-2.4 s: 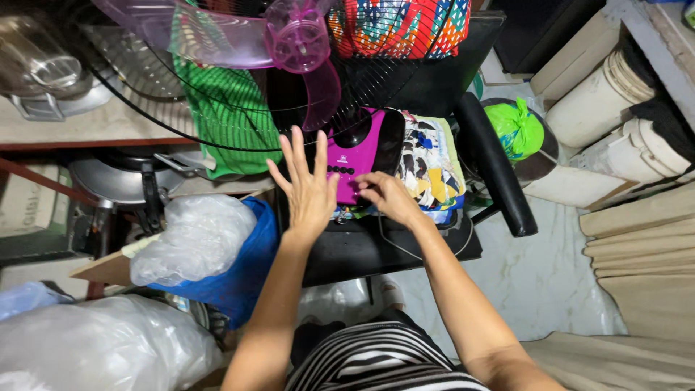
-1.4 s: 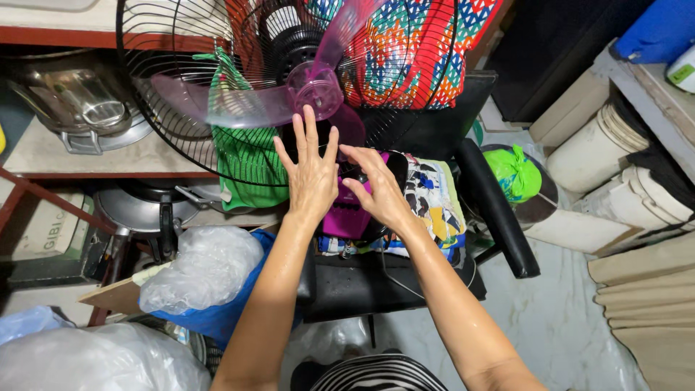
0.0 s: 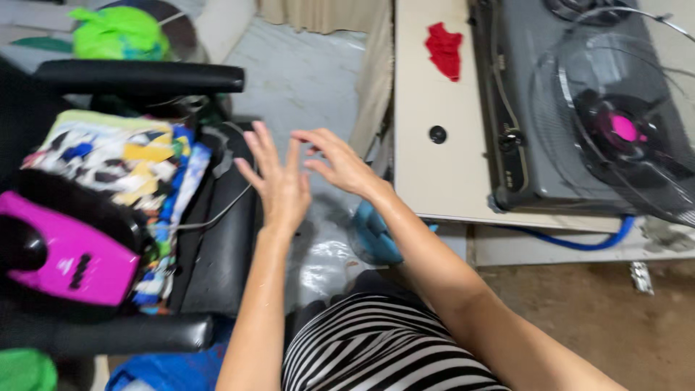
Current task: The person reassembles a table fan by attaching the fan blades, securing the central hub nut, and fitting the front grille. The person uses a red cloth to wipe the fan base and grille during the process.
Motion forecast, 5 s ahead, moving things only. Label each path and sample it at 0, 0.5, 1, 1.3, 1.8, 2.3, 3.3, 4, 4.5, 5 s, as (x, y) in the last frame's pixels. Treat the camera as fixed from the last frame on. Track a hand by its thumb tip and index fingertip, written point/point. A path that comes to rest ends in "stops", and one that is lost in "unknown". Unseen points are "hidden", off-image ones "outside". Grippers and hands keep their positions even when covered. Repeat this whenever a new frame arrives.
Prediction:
black fan hub nut: (438, 135) (438, 135) (433, 133) (365, 126) (249, 169) (114, 266) outside outside outside outside
left hand: (304, 176)/(294, 135) (394, 174)/(402, 146) (403, 173)/(404, 145) (363, 136)/(358, 131) (230, 184)/(248, 179) (69, 309)/(103, 284) outside outside outside outside
right hand: (310, 166)/(296, 134) (429, 147)/(443, 127) (434, 137)/(436, 123) (375, 136)/(378, 114) (268, 176)/(258, 142) (138, 255)/(112, 238) outside outside outside outside

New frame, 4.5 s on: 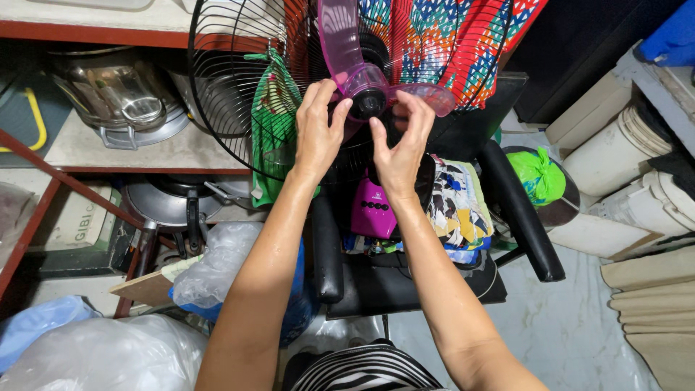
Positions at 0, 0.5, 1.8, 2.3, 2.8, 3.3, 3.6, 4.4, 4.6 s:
left hand: (348, 99)/(341, 78) (350, 99)/(342, 79) (345, 86)/(340, 86) (342, 87)/(340, 71) (344, 87)/(342, 73) (344, 83)/(342, 75) (345, 82)/(344, 74) (345, 89)/(343, 82) (350, 128)/(361, 143)
right hand: (373, 120)/(394, 94) (372, 131)/(379, 99) (361, 114)/(384, 106) (356, 111)/(382, 106) (361, 117)/(382, 98) (357, 109)/(381, 105) (358, 112)/(376, 101) (367, 131)/(390, 109) (380, 130)/(403, 106)

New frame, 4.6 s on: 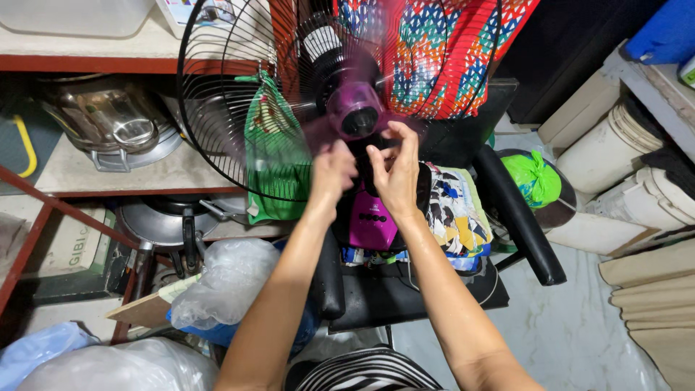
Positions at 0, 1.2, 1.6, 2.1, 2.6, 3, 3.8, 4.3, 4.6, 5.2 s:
left hand: (342, 143)/(354, 157) (336, 125)/(352, 86) (329, 130)/(348, 89) (325, 125)/(348, 86) (330, 123)/(353, 90) (345, 115)/(365, 89) (334, 118)/(362, 88) stops
right hand: (371, 145)/(392, 121) (347, 130)/(370, 125) (349, 133)/(368, 124) (353, 131)/(371, 118) (348, 129)/(369, 125) (370, 137)/(355, 125) (353, 142)/(371, 116) (351, 138)/(374, 129) (355, 142)/(380, 132) (355, 143)/(360, 117)

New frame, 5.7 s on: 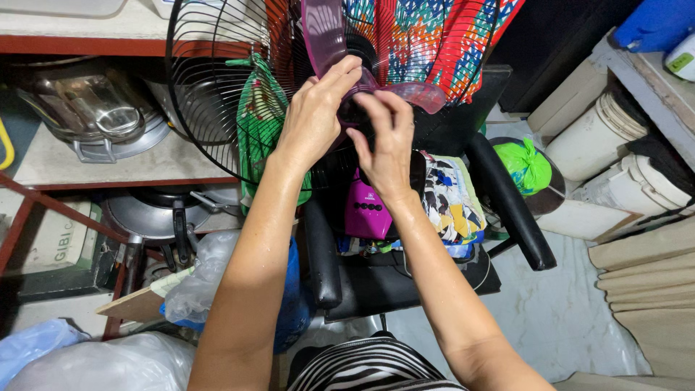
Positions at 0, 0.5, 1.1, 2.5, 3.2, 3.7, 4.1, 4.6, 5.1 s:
right hand: (354, 130)/(364, 100) (354, 131)/(363, 96) (352, 143)/(357, 109) (355, 116)/(381, 110) (347, 121)/(359, 109) (347, 117)/(378, 104) (349, 120)/(363, 106) (351, 125)/(360, 103) (349, 115)/(375, 114)

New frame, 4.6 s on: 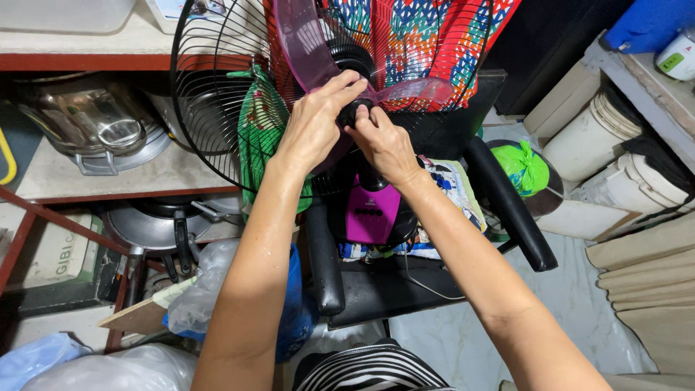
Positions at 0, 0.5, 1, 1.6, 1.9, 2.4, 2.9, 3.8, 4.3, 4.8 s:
right hand: (349, 129)/(358, 108) (347, 119)/(372, 118) (347, 120)/(369, 116) (347, 130)/(367, 111) (344, 124)/(369, 119) (351, 130)/(376, 109) (350, 128)/(368, 104) (353, 129)/(373, 103) (350, 119)/(368, 114) (349, 120)/(367, 114)

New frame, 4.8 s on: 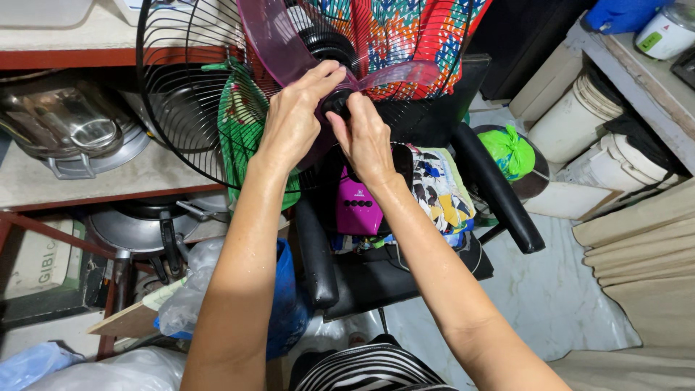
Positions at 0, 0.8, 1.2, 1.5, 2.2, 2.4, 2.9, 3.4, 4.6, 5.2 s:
translucent pink fan blades: (336, 88) (345, 90) (341, 91) (338, 90) (333, 90) (332, 91) (352, 93) (352, 93) hidden hidden
left hand: (309, 104)/(338, 67) (323, 123)/(339, 92) (307, 126)/(310, 87) (312, 133)/(290, 90) (322, 134)/(293, 83) (322, 132)/(294, 86) (334, 170)/(286, 126) (341, 205)/(322, 169) (592, 385)/(626, 379) outside
right hand: (330, 112)/(348, 105) (349, 136)/(364, 118) (344, 140)/(367, 113) (337, 138)/(359, 113) (330, 115)/(356, 112) (330, 117)/(354, 112) (355, 156)/(371, 137) (391, 229)/(395, 228) (631, 384)/(642, 376) outside

